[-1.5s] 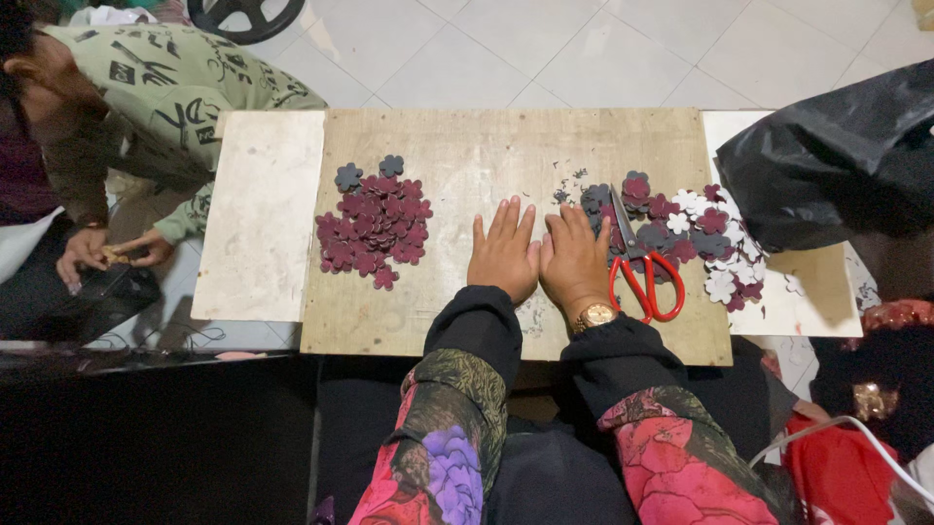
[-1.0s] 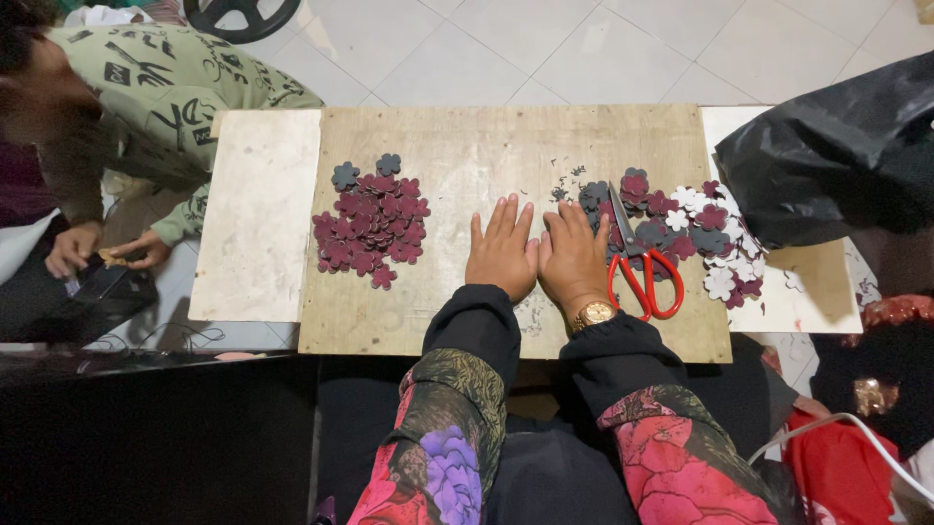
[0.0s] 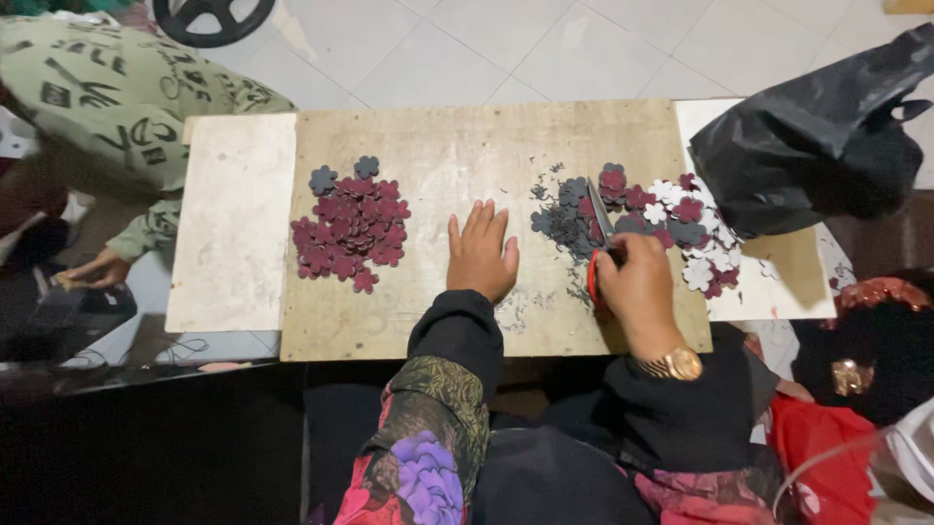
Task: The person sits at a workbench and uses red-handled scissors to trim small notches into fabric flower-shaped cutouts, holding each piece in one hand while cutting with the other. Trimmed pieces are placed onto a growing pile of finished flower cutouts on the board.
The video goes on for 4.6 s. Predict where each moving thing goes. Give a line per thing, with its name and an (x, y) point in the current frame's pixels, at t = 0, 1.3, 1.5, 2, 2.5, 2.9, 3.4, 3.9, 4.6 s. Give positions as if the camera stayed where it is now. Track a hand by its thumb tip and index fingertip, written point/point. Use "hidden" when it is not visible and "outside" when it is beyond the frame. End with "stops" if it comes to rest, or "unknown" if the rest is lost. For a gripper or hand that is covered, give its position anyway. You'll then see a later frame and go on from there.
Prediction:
red-handled scissors: (609, 245) (665, 257) (665, 261) (669, 242) (680, 252) (673, 255) (643, 285) (602, 323) (594, 330)
maroon fabric flower cutout: hidden hidden hidden (608, 255) (614, 254) (602, 258) (566, 242) (566, 243) (576, 255)
left hand: (517, 234)/(507, 198) (608, 230)/(594, 196) (606, 237)/(608, 217) (611, 235)/(621, 238) (606, 253)/(604, 243) (589, 258)/(592, 254) (562, 244)/(561, 223) (558, 253)/(564, 229) (561, 264)/(552, 234)
right hand: (601, 251)/(614, 238) (642, 259)/(644, 264) (638, 265)/(642, 267) (622, 243)/(643, 250) (629, 255)/(654, 261) (621, 259)/(647, 265) (598, 301)/(612, 295) (583, 346)/(564, 317) (577, 364)/(556, 312)

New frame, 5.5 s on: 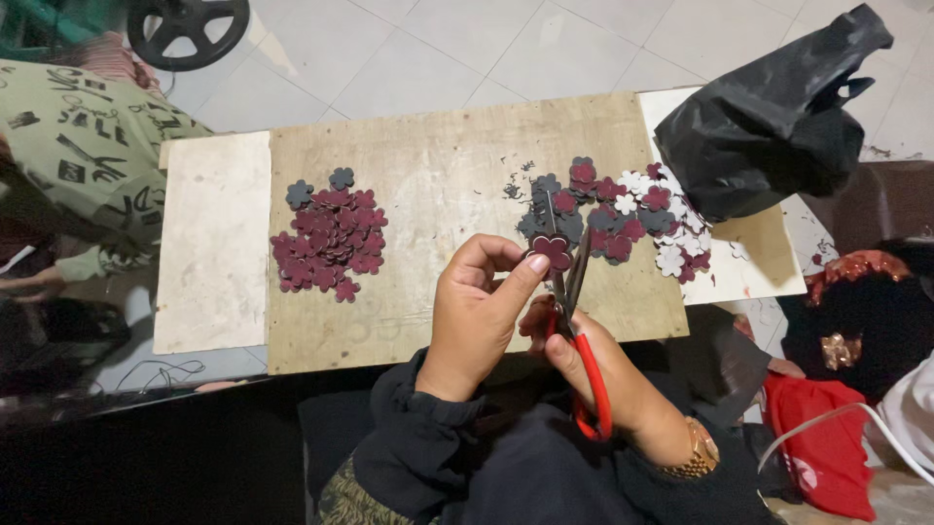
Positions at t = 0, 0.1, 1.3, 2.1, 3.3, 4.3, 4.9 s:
maroon fabric flower cutout: (550, 252) (555, 256) (544, 251) (541, 252) (547, 244) (522, 241) (535, 258)
left hand: (540, 263)/(525, 259) (542, 268)/(530, 265) (536, 263)/(522, 268) (534, 265)/(520, 275) (538, 258)/(526, 264) (513, 250)/(500, 249) (520, 264)/(519, 246)
right hand: (554, 341)/(527, 319) (557, 338)/(527, 325) (538, 340)/(519, 313) (545, 338)/(525, 328) (540, 337)/(528, 328) (539, 343)/(514, 315) (535, 347)/(520, 326)

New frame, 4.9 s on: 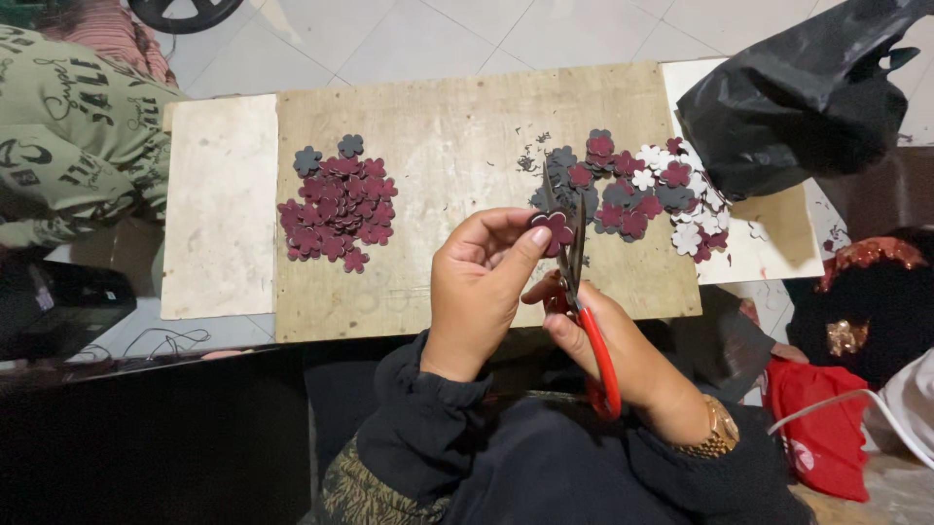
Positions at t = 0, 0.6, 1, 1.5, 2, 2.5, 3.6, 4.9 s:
maroon fabric flower cutout: (552, 230) (557, 231) (559, 236) (559, 237) (557, 236) (553, 235) (558, 244) (554, 261)
left hand: (537, 236)/(535, 217) (542, 243)/(538, 226) (546, 245)/(533, 230) (549, 245)/(530, 239) (545, 245)/(527, 239) (543, 243)/(526, 232) (548, 246)/(542, 236) (552, 265)/(552, 260)
right hand: (547, 321)/(532, 300) (554, 315)/(532, 305) (554, 325)/(533, 304) (557, 323)/(535, 314) (565, 315)/(544, 322) (566, 309)/(543, 322) (570, 315)/(539, 314) (564, 322)/(539, 311)

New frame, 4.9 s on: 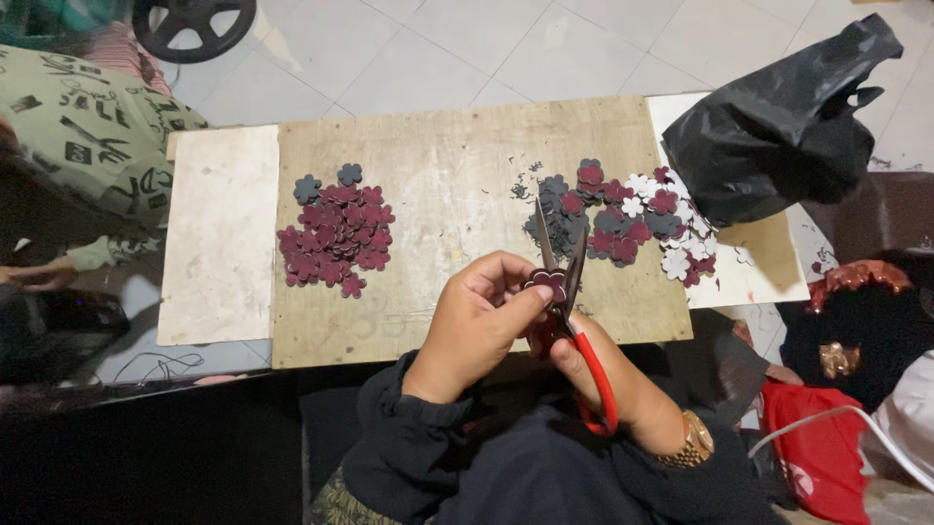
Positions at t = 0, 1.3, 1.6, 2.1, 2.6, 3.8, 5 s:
red-handled scissors: (562, 316) (567, 315) (568, 313) (566, 314) (562, 311) (559, 306) (644, 280)
left hand: (545, 291)/(545, 286) (550, 294)/(542, 299) (552, 293)/(542, 298) (548, 286)/(540, 286) (541, 286)/(532, 281) (526, 276)/(521, 274) (541, 287)/(534, 287)
right hand: (557, 347)/(533, 336) (566, 347)/(532, 339) (564, 347)/(538, 341) (562, 346)/(541, 345) (562, 342)/(534, 337) (554, 334)/(547, 350) (582, 297)/(572, 298)

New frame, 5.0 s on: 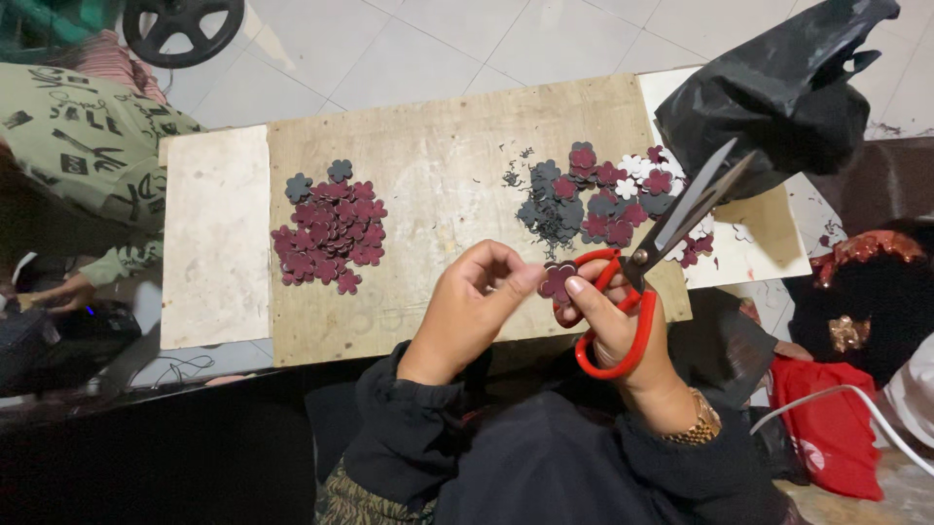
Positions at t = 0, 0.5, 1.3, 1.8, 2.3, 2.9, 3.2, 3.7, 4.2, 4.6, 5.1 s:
red-handled scissors: (638, 262) (563, 292) (548, 304) (549, 301) (550, 300) (551, 301) (555, 296) (548, 299) stops
maroon fabric flower cutout: (558, 283) (527, 259) (529, 252) (530, 251) (531, 248) (530, 248) (528, 247) (523, 252) (518, 255) (528, 257) (516, 254)
left hand: (534, 274)/(527, 275) (511, 261)/(507, 250) (521, 260)/(508, 254) (521, 258)/(508, 252) (522, 257)/(509, 250) (521, 256)/(507, 248) (517, 255)/(506, 248) (512, 256)/(503, 240) (510, 258)/(493, 228) (522, 263)/(502, 234) (504, 257)/(498, 245)
right hand: (576, 283)/(566, 284) (531, 319)/(537, 312) (527, 341)/(517, 317) (532, 336)/(516, 313) (542, 334)/(521, 322) (548, 334)/(516, 315) (550, 330)/(518, 308) (540, 331)/(518, 320) (526, 339)/(515, 327) (531, 335)/(516, 323) (534, 331)/(517, 319)

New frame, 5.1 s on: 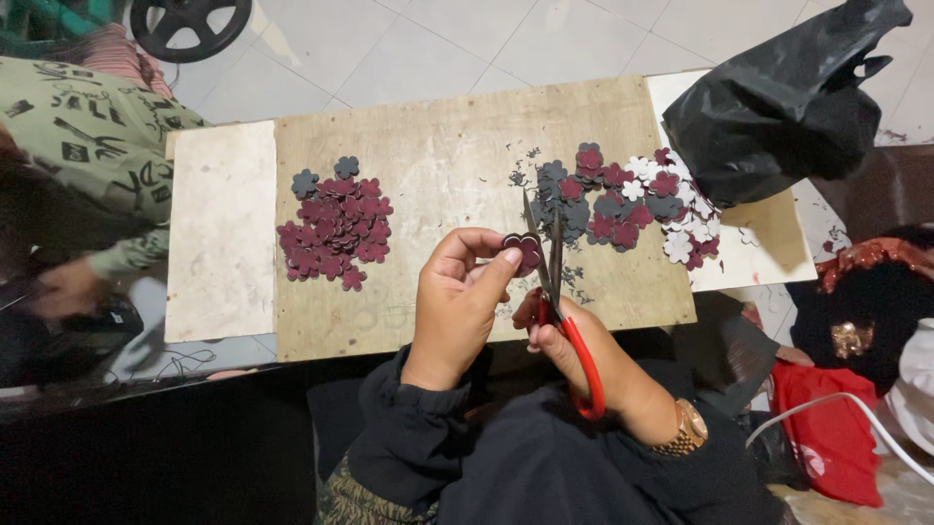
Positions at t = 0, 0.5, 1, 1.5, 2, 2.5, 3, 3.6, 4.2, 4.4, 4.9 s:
right hand: (538, 331)/(521, 318) (545, 328)/(525, 314) (541, 334)/(521, 317) (538, 332)/(518, 320) (538, 330)/(521, 322) (529, 341)/(518, 322) (540, 333)/(518, 324) (544, 331)/(522, 329) (544, 329)/(532, 340) (542, 331)/(534, 344) (545, 329)/(538, 348)

